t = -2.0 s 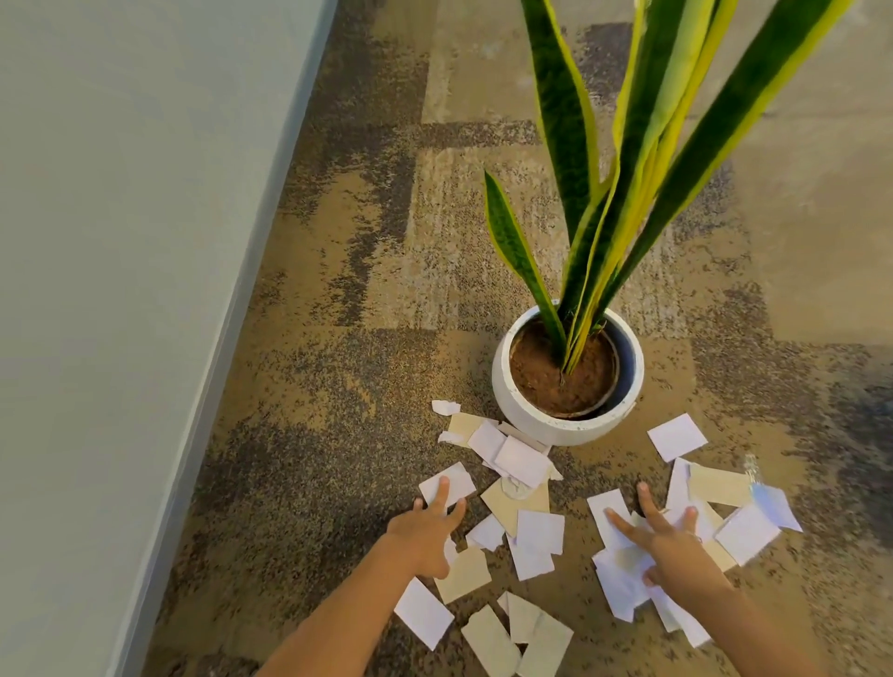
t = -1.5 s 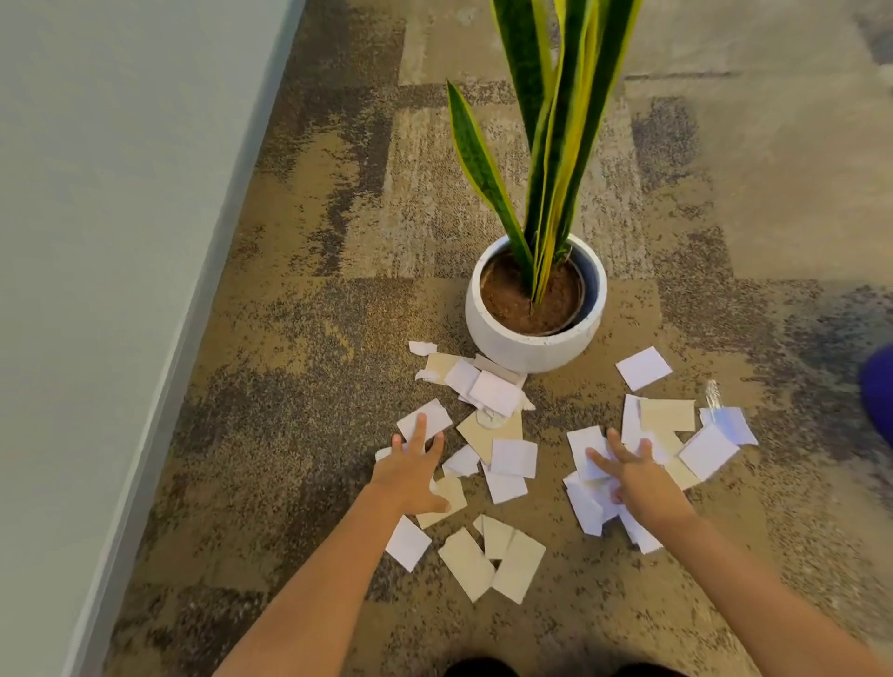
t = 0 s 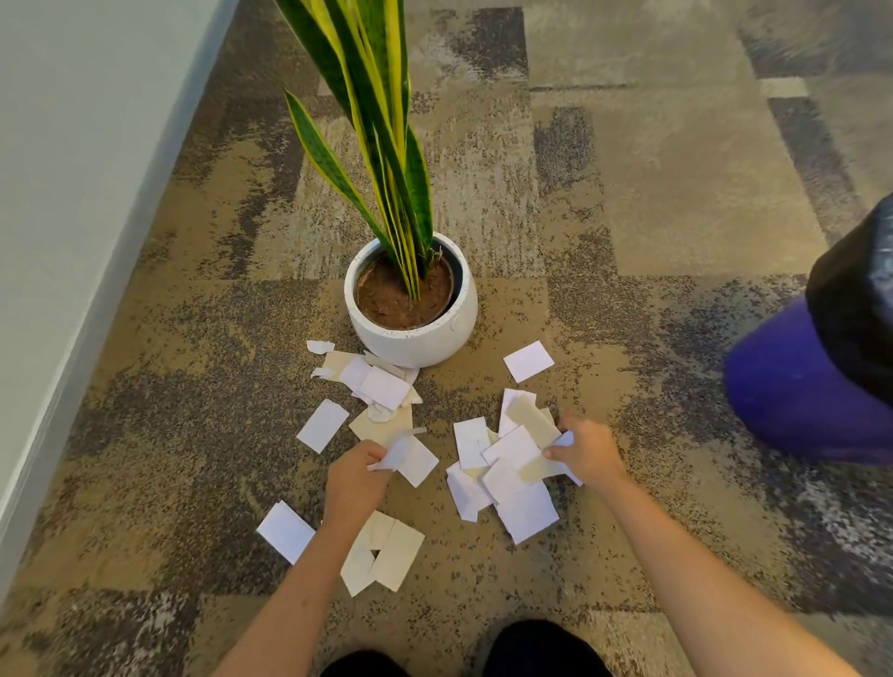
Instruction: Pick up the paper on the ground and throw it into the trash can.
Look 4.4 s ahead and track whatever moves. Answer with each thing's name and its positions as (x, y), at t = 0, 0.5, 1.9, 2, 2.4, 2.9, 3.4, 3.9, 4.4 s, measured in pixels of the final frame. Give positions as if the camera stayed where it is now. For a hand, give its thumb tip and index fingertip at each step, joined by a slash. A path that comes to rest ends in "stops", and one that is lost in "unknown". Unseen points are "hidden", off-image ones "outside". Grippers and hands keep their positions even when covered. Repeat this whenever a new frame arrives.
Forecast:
bunch of white and beige paper scraps: (541, 447) (584, 377) hidden hidden hidden hidden hidden hidden hidden
bunch of white and beige paper scraps: (486, 472) (486, 472) (486, 472) (486, 472) (486, 472) (475, 469) (490, 480) (555, 411) outside
left hand: (388, 462)/(388, 457) (547, 370)/(545, 347) (593, 338)/(611, 333) (523, 380)/(538, 370) (397, 561)/(420, 477) (379, 572)/(402, 507) (405, 520)/(391, 515) (523, 398)/(522, 387) outside
right hand: (545, 450)/(559, 434) (601, 386)/(627, 396) (770, 332)/(761, 307) (659, 375)/(663, 341) (485, 490)/(504, 421) (460, 501)/(474, 442) (506, 459)/(511, 450) (589, 422)/(597, 413) outside

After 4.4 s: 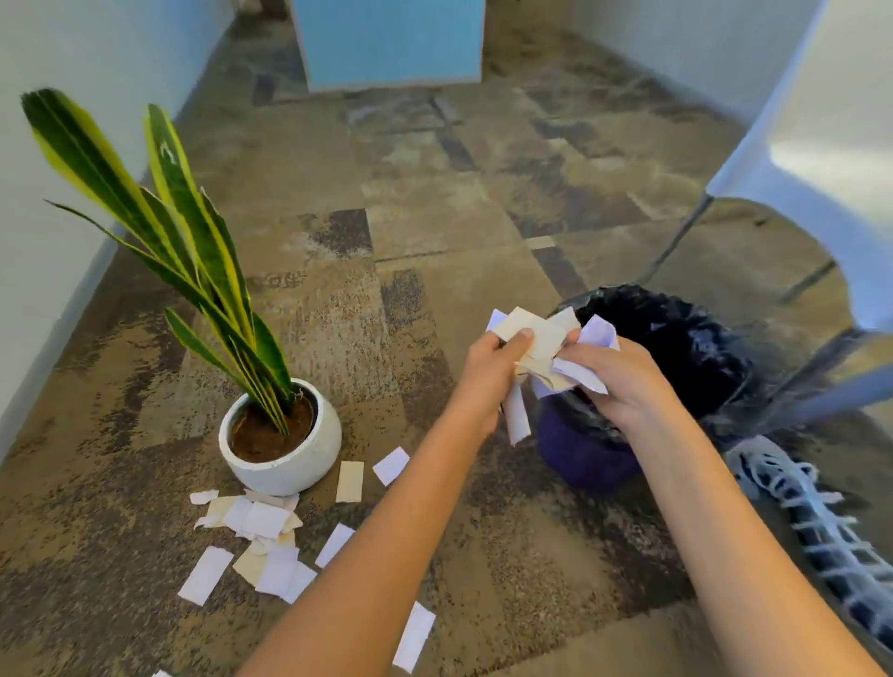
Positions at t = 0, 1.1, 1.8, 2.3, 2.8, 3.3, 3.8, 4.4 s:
bunch of white and beige paper scraps: (386, 623) (386, 623) (386, 623) (378, 624) (363, 587) (278, 587) (306, 576) (327, 575)
left hand: (536, 334)/(541, 338) (560, 339)/(570, 341) (287, 641)/(297, 591) outside/(284, 627) (283, 614)/(280, 626) (272, 598)/(273, 603) outside (229, 600)/(217, 609)
right hand: (561, 360)/(566, 344) (577, 322)/(586, 322) (386, 612)/(385, 542) (399, 647)/(389, 585) (366, 591)/(374, 597) (282, 577)/(280, 588) (316, 592)/(326, 586) (336, 595)/(341, 556)

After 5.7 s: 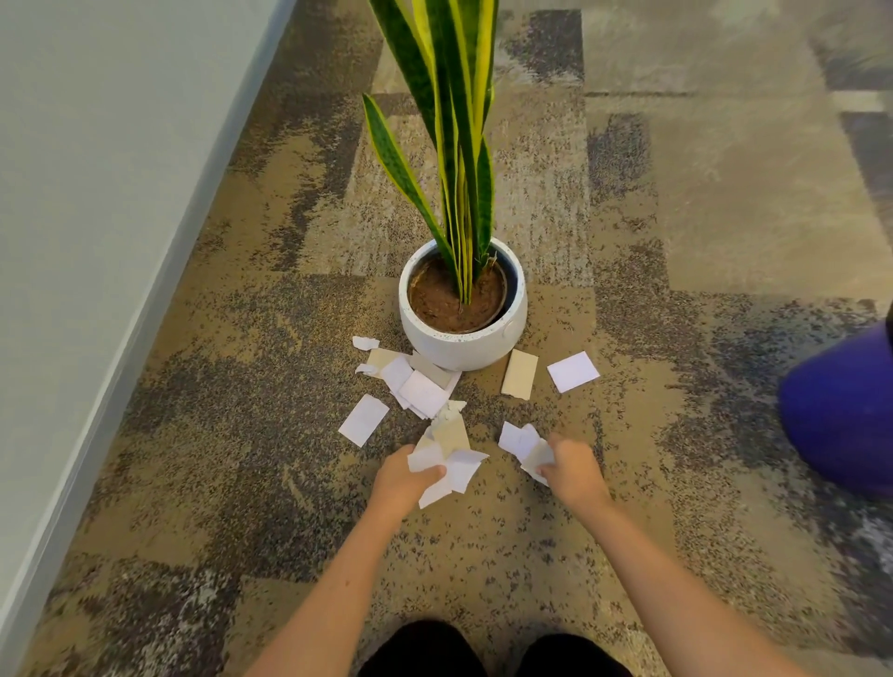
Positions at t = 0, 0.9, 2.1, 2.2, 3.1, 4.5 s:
bunch of white and beige paper scraps: (488, 454) outside hidden hidden hidden hidden
bunch of white and beige paper scraps: (412, 384) (412, 384) (412, 384) (412, 384) (412, 384) (402, 450)
left hand: (442, 469)/(431, 456) outside (810, 374)/(836, 367) (709, 389)/(730, 386) (389, 396)/(380, 350) (378, 455)/(376, 441)
right hand: (547, 464)/(548, 446) outside (875, 333)/(854, 314) (759, 353)/(741, 337) (443, 466)/(434, 411) (449, 457)/(451, 426)

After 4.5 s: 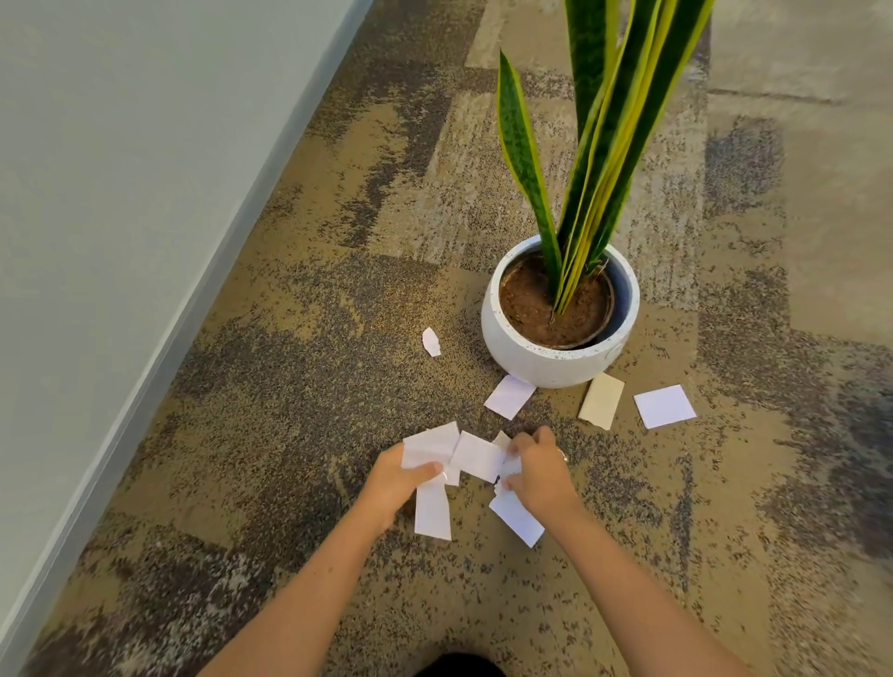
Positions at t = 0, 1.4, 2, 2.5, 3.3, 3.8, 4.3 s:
bunch of white and beige paper scraps: (460, 463) (419, 475) (481, 488) (486, 486) (692, 485) outside hidden
left hand: (436, 466)/(434, 449) (428, 472)/(425, 456) (483, 482)/(453, 451) (479, 481)/(454, 453) (652, 452)/(604, 415) outside outside
right hand: (512, 480)/(516, 445) (547, 484)/(568, 478) (593, 436)/(615, 428) (586, 436)/(594, 412) (726, 492)/(757, 475) outside outside

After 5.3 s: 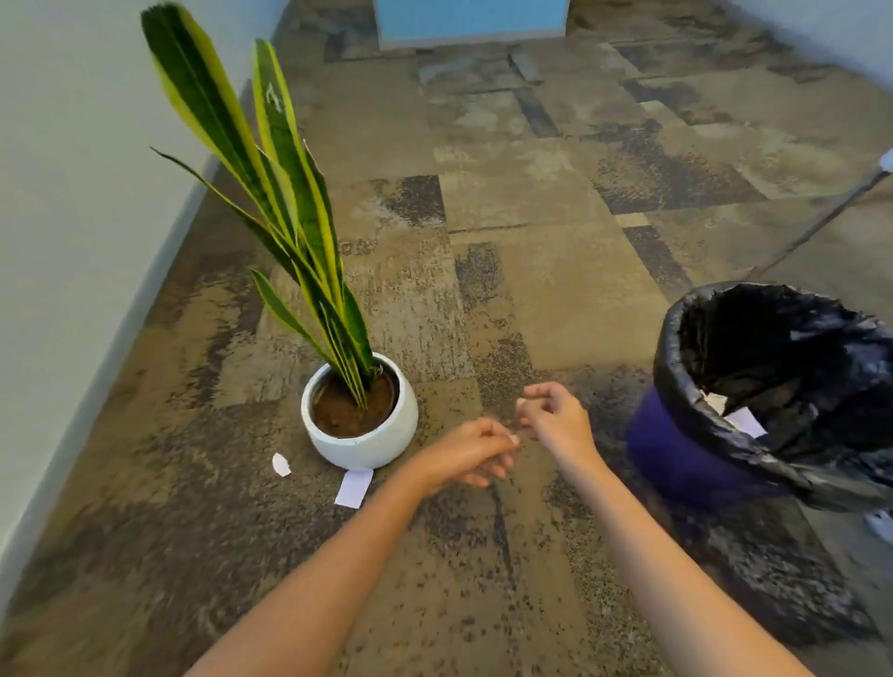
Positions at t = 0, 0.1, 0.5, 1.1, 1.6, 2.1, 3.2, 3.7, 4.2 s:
white paper piece: (465, 450) (465, 450) (465, 450) (464, 457) (468, 472) (466, 500) (512, 554) (649, 441) (814, 389)
pale pink paper piece: (354, 487) (354, 487) (354, 487) (354, 487) (354, 487) (362, 496) (469, 558) (644, 437) (787, 347)
small torn white paper scrap: (280, 465) (280, 465) (280, 465) (293, 477) (333, 493) (347, 495) hidden hidden hidden
left hand: (521, 438)/(517, 446) (457, 473)/(448, 486) (277, 493)/(270, 490) (272, 492)/(283, 471) (330, 495)/(328, 486) (348, 502)/(347, 494) (466, 556)/(459, 568) (639, 448)/(644, 450) (816, 391)/(798, 370)
right hand: (521, 402)/(523, 396) (489, 424)/(491, 418) (464, 460)/(465, 440) (472, 482)/(447, 445) (460, 489)/(468, 466) (466, 515)/(470, 482) (508, 566)/(508, 548) (660, 450)/(659, 431) (848, 392)/(836, 386)

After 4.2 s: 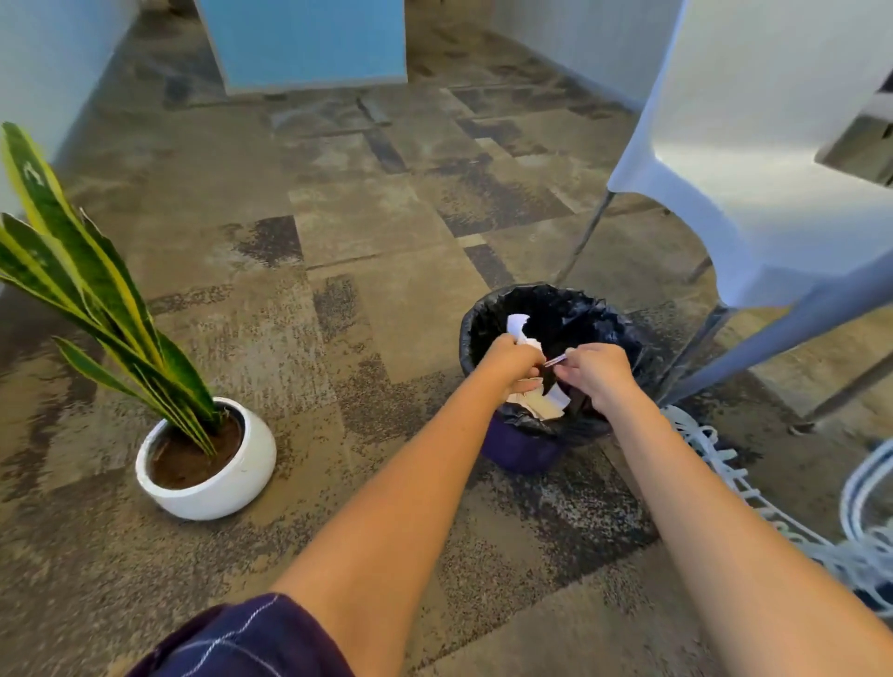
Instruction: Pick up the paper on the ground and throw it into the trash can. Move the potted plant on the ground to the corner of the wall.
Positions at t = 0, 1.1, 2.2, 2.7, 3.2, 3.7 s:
snake plant in white pot: (205, 454) (205, 454) (207, 453) (144, 496) outside outside
left hand: (540, 361)/(533, 348) (266, 464)/(271, 465) (174, 482)/(143, 472) (97, 541)/(67, 527) outside outside
right hand: (567, 358)/(567, 355) (353, 396)/(356, 384) (232, 459)/(243, 423) (165, 507)/(172, 467) (17, 580)/(14, 538) outside

